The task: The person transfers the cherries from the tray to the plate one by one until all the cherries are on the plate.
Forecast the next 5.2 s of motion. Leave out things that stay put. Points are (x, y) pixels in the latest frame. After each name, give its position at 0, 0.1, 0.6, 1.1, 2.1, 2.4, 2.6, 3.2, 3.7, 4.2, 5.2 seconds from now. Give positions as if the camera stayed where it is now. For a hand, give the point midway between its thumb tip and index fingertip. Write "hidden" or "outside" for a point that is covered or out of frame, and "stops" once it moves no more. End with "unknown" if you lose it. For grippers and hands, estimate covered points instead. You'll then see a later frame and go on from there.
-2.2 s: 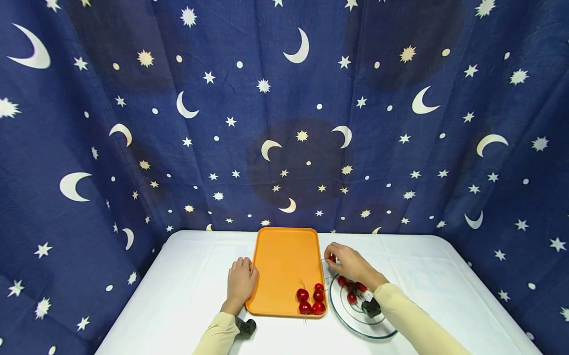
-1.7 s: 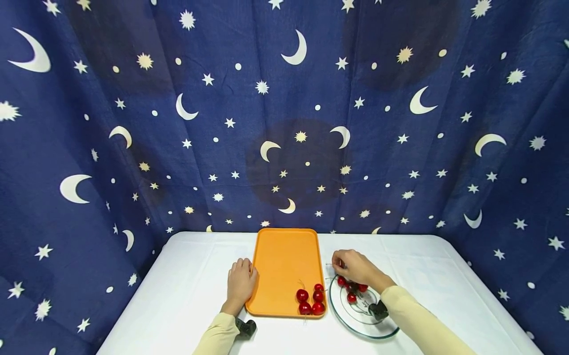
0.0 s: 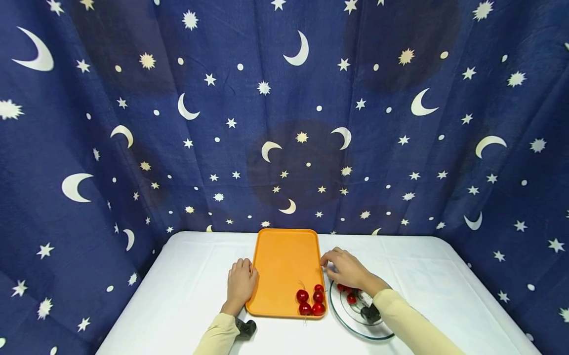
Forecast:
large dark red cherry: (302, 296) (302, 296) (302, 296) (302, 296) (302, 295) (303, 295) (301, 291) (304, 274) (316, 267) (327, 269) (328, 274)
right hand: (334, 269) (332, 269) (321, 270) (310, 281) (308, 285) (309, 282) (310, 278) (315, 264) (325, 254) (336, 258) (336, 264)

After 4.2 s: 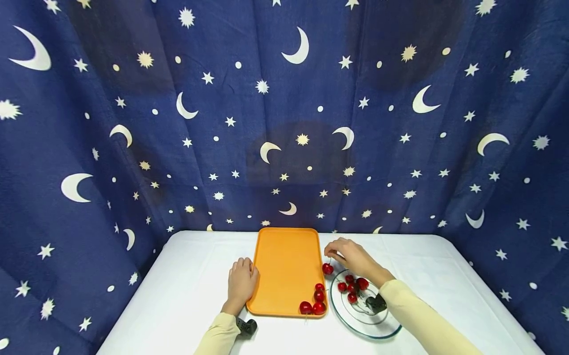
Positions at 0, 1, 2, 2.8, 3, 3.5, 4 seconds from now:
large dark red cherry: (328, 268) (329, 273) (344, 283) hidden hidden hidden hidden
right hand: (336, 257) (337, 263) (344, 273) (326, 279) (325, 282) stops

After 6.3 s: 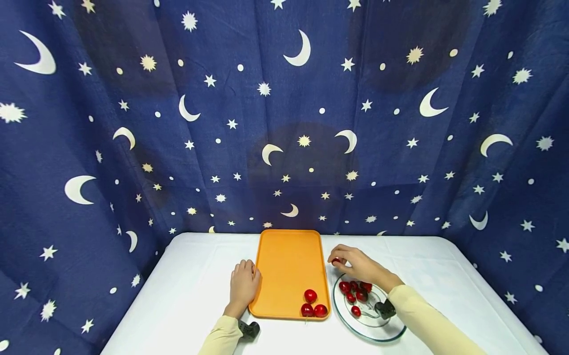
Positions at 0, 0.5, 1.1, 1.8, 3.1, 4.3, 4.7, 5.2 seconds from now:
small red cherry: (336, 261) (345, 264) (350, 271) (351, 275) hidden hidden hidden hidden
right hand: (341, 265) (350, 267) (354, 275) (353, 276) (323, 274) (315, 297) stops

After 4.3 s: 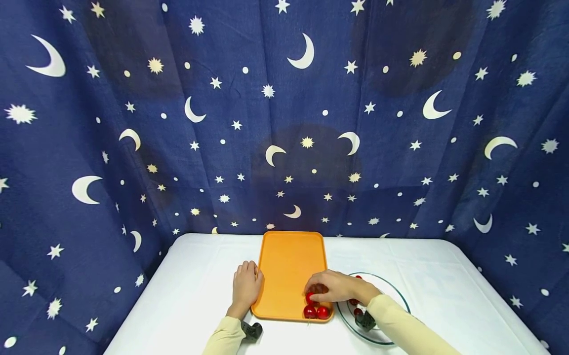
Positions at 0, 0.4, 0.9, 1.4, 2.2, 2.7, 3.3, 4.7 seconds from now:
bright red cherry: (310, 297) (310, 296) (312, 295) (314, 282) (327, 271) (341, 272) (348, 276) hidden
right hand: (317, 299) (316, 297) (317, 300) (320, 285) (333, 275) (346, 274) (354, 280) (330, 281)

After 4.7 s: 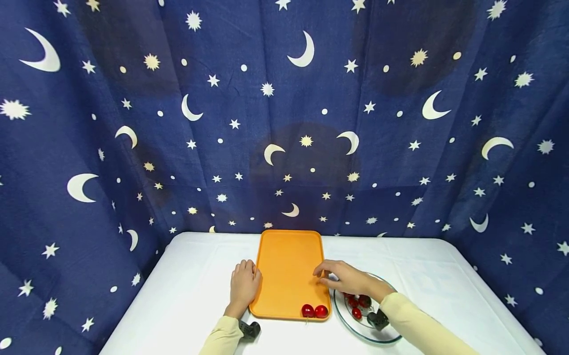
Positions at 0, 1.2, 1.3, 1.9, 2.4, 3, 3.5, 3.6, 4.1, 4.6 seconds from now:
large dark red cherry: (308, 311) (308, 311) (307, 310) (308, 307) (309, 295) (322, 282) (335, 279) (336, 279) (341, 280) (342, 282)
right hand: (328, 280) (313, 312) (313, 312) (313, 307) (316, 300) (329, 287) (341, 281) (343, 282) (347, 284) (348, 287)

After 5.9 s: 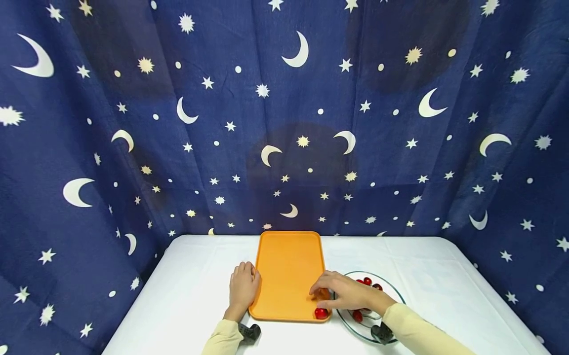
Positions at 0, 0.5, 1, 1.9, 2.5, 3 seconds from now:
large bright red cherry: (321, 313) (320, 312) (319, 303) (327, 287) (340, 277) (345, 279)
right hand: (324, 302) (325, 310) (326, 307) (332, 289) (345, 279) (351, 280)

